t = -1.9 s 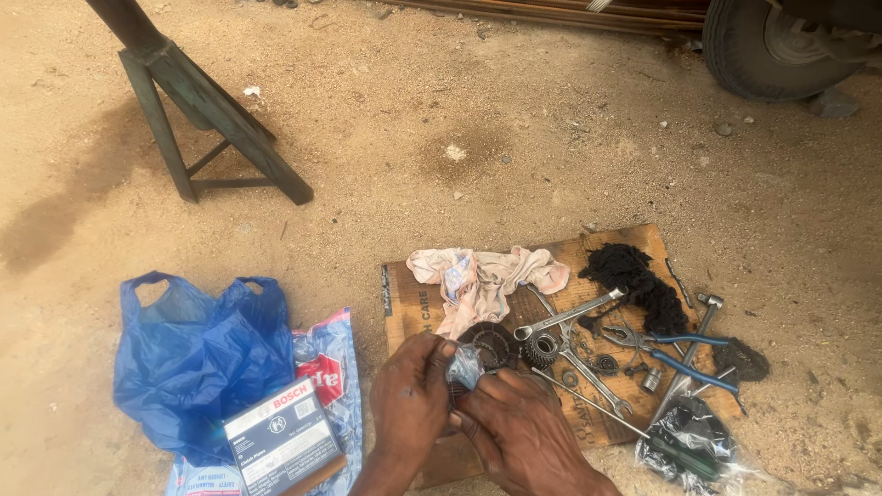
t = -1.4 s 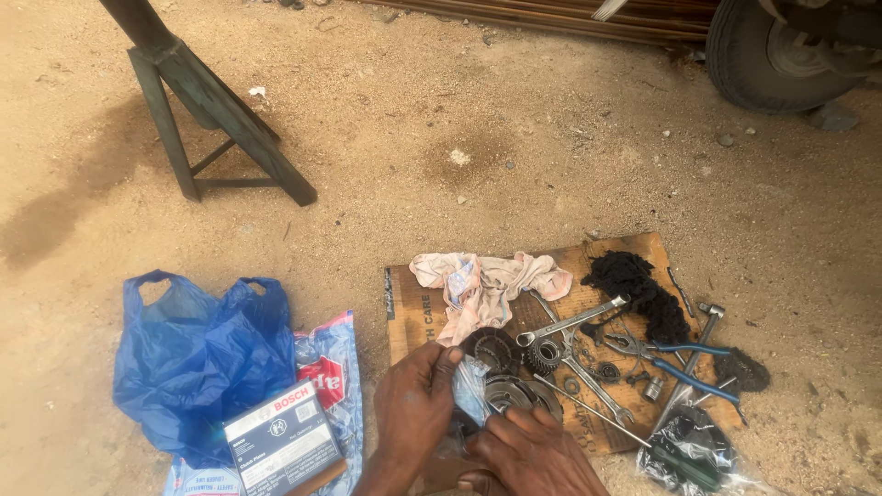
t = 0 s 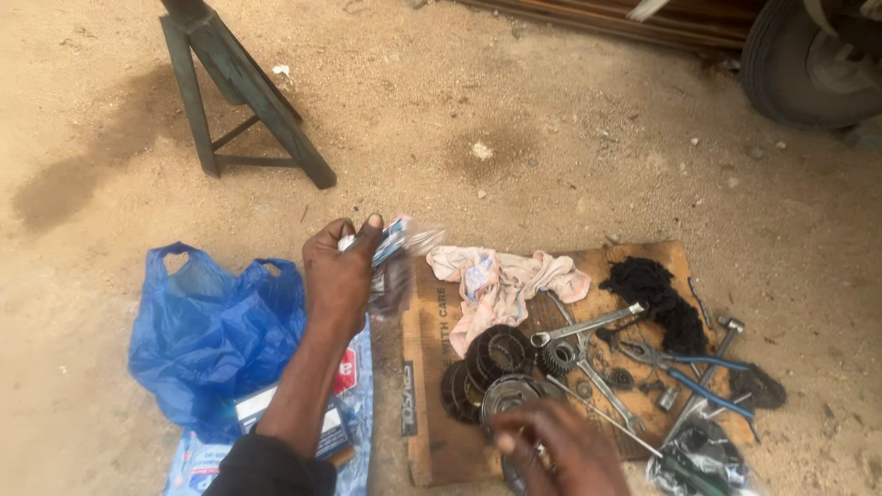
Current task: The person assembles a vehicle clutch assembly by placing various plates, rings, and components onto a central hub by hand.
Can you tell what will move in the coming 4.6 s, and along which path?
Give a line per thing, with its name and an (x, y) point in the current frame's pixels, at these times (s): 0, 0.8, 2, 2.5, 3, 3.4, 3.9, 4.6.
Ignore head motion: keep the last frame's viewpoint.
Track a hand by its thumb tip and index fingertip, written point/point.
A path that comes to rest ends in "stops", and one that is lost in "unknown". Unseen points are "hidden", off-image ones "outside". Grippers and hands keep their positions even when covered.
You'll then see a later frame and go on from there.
clear plastic wrapper with blue print: (390, 262) (460, 360) (386, 420) (363, 422) stops
brown clutch friction plate: (389, 285) (462, 387) (578, 347) (517, 367) (492, 389) (514, 367) (575, 365) (591, 394)
stack of brown clutch friction plates: (387, 284) (461, 387) (579, 347) (510, 368) (484, 391) (481, 392) (420, 361) (447, 331)
left hand: (379, 218)/(373, 242) (423, 289)/(457, 298) (374, 376)/(360, 373) (515, 357)/(487, 333) (477, 396)/(489, 340) (471, 399)/(481, 340) (404, 351)/(417, 327) (431, 327)/(417, 310)
right hand: (492, 444)/(498, 424) (476, 403)/(474, 388) (612, 365)/(600, 362) (522, 409)/(522, 376) (501, 447)/(498, 412) (546, 406)/(531, 386) (620, 384)/(603, 382) (638, 417)/(621, 408)

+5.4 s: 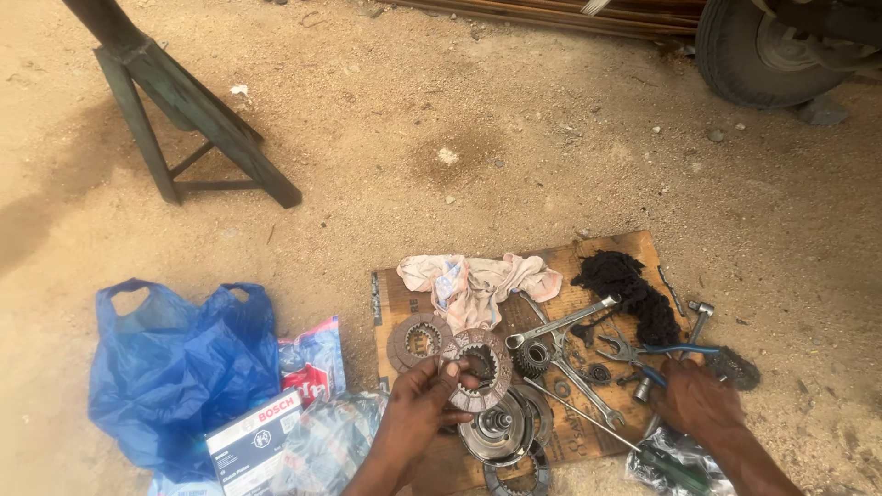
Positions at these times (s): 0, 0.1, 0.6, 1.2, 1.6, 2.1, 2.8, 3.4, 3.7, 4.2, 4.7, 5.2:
brown clutch friction plate: (474, 369) (476, 369) (479, 366) (485, 365) (504, 373) (519, 381) (527, 395) stops
blue-handled pliers: (648, 358) (651, 362) (733, 402) (706, 430) (614, 428) (541, 437) (544, 442) stops
left hand: (454, 370)/(469, 370) (455, 368)/(470, 368) (459, 363)/(474, 366) (462, 371)/(479, 364) (471, 371)/(489, 362) (484, 383)/(487, 354) (494, 391)/(498, 372) (495, 395)/(495, 371) (495, 394)/(494, 372) (495, 396)/(494, 374) stops
right hand: (656, 391)/(671, 378) (660, 388)/(675, 372) (771, 413)/(780, 415) (750, 454)/(753, 452) (633, 435)/(599, 411) (544, 453)/(528, 448) (519, 485)/(522, 461) (522, 485)/(523, 463) (522, 488)/(522, 465) (523, 488)/(523, 464) (521, 483)/(522, 465) (517, 475)/(528, 471)

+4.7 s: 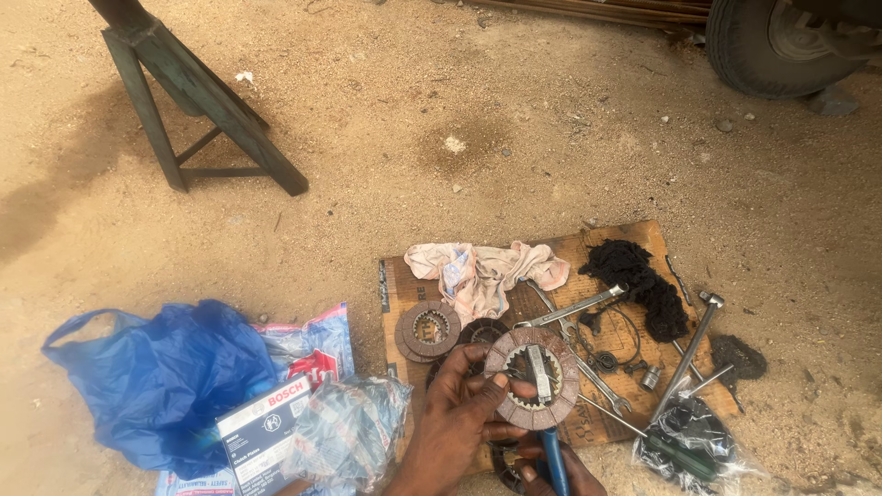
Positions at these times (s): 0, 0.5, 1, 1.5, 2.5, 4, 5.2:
brown clutch friction plate: (532, 378) (530, 380) (505, 392) (499, 390) (476, 388) (497, 384) (496, 369)
blue-handled pliers: (547, 426) (546, 427) (534, 464) (540, 417) (510, 441) (540, 437) (530, 424)
left hand: (502, 374)/(500, 354) (505, 377)/(494, 355) (540, 433)/(479, 339) (558, 425)/(486, 351) (524, 385)/(454, 353) (543, 430)/(453, 345) (447, 354)/(466, 352)
right hand: (524, 464)/(524, 448) (519, 456)/(530, 452) (524, 464)/(536, 427) (542, 440)/(544, 391) (498, 470)/(509, 439) (547, 450)/(542, 420) (523, 453)/(521, 434)

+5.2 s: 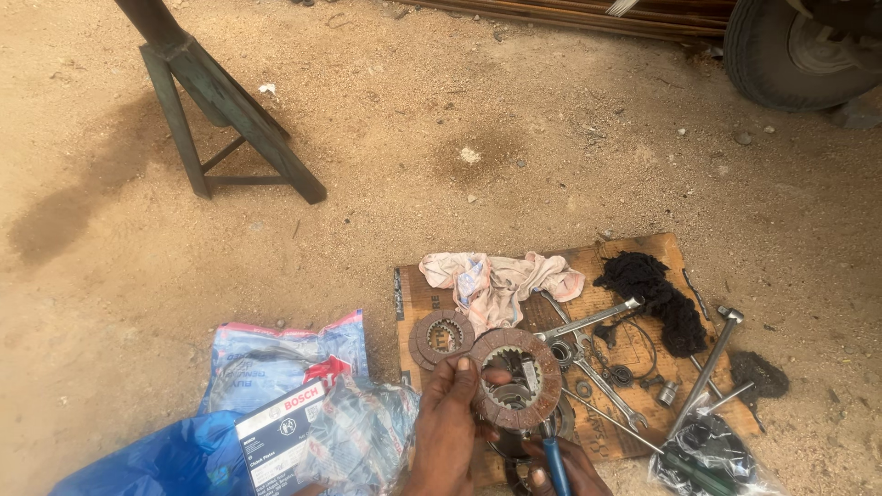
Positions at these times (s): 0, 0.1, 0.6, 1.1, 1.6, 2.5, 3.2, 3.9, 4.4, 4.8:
brown clutch friction plate: (514, 378) (518, 374) (534, 376) (532, 373) (539, 378) (540, 378) (536, 404) (517, 394) (509, 395) (508, 396)
blue-handled pliers: (547, 434) (547, 432) (552, 427) (548, 426) (552, 430) (554, 432) (556, 479) (545, 454) (537, 454) (532, 454)
left hand: (467, 362)/(486, 360) (473, 367)/(484, 362) (498, 385)/(498, 378) (499, 384)/(499, 378) (505, 393)/(504, 381) (505, 391)/(505, 380) (574, 457)/(516, 336) (576, 421)/(498, 345) (567, 407)/(489, 355) (562, 404)/(485, 354)
right hand: (541, 463)/(538, 443) (539, 462)/(533, 447) (540, 458)/(535, 447) (537, 457)/(533, 445) (538, 458)/(535, 445) (539, 460)/(538, 445) (540, 470)/(546, 435) (534, 475)/(553, 438) (527, 478)/(537, 446) (522, 475)/(533, 447)

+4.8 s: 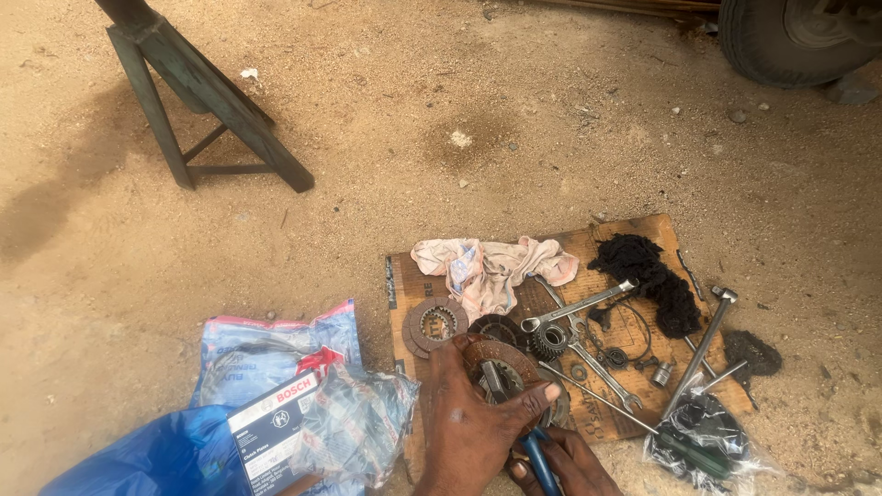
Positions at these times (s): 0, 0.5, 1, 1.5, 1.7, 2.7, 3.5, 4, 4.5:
brown clutch friction plate: (502, 382) (517, 384) (510, 389) (512, 373) (521, 374) (524, 373) (524, 375) (521, 382) (526, 394)
blue-handled pliers: (526, 438) (540, 454) (562, 417) (546, 426) (547, 425) (544, 422) (546, 423) (541, 433) (560, 437)
left hand: (555, 388)/(478, 340) (565, 434)/(490, 342) (563, 431)/(500, 359) (475, 363)/(485, 357) (490, 377)/(487, 356) (500, 380)/(491, 363) (502, 382)/(492, 366) (564, 431)/(485, 323) (557, 462)/(493, 349)
right hand: (517, 459)/(528, 432) (534, 468)/(546, 417) (569, 451)/(568, 418) (539, 459)/(534, 445) (538, 453)/(533, 442) (534, 450)/(530, 438) (533, 452)/(528, 446) (529, 460)/(535, 433) (566, 445)/(565, 428)

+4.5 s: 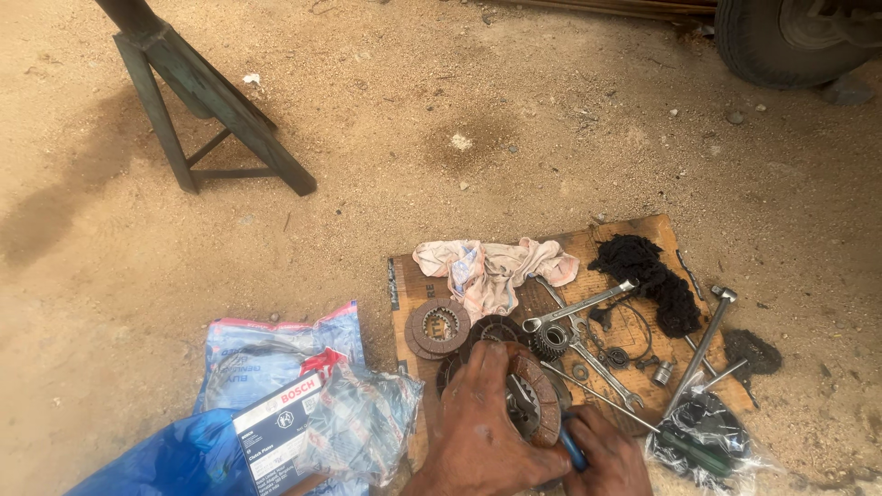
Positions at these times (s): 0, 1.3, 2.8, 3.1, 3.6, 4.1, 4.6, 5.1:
brown clutch friction plate: (526, 394) (503, 384) (496, 378) (498, 388) (473, 355) (518, 415) (518, 405) (523, 402)
blue-handled pliers: (561, 437) (523, 453) (544, 439) (530, 440) (615, 423) (641, 426) stops
left hand: (557, 461)/(493, 349) (564, 406)/(461, 332) (559, 414)/(460, 309) (469, 350)/(479, 350) (465, 356)/(468, 354) (518, 463)/(520, 451) (508, 461)/(508, 437) (526, 447)/(513, 407)
right hand: (567, 445)/(566, 428) (511, 462)/(524, 439) (539, 465)/(548, 438) (522, 472)/(529, 449) (603, 459)/(610, 438) (571, 440)/(565, 430) (564, 439)/(564, 437) (566, 413)/(578, 416)

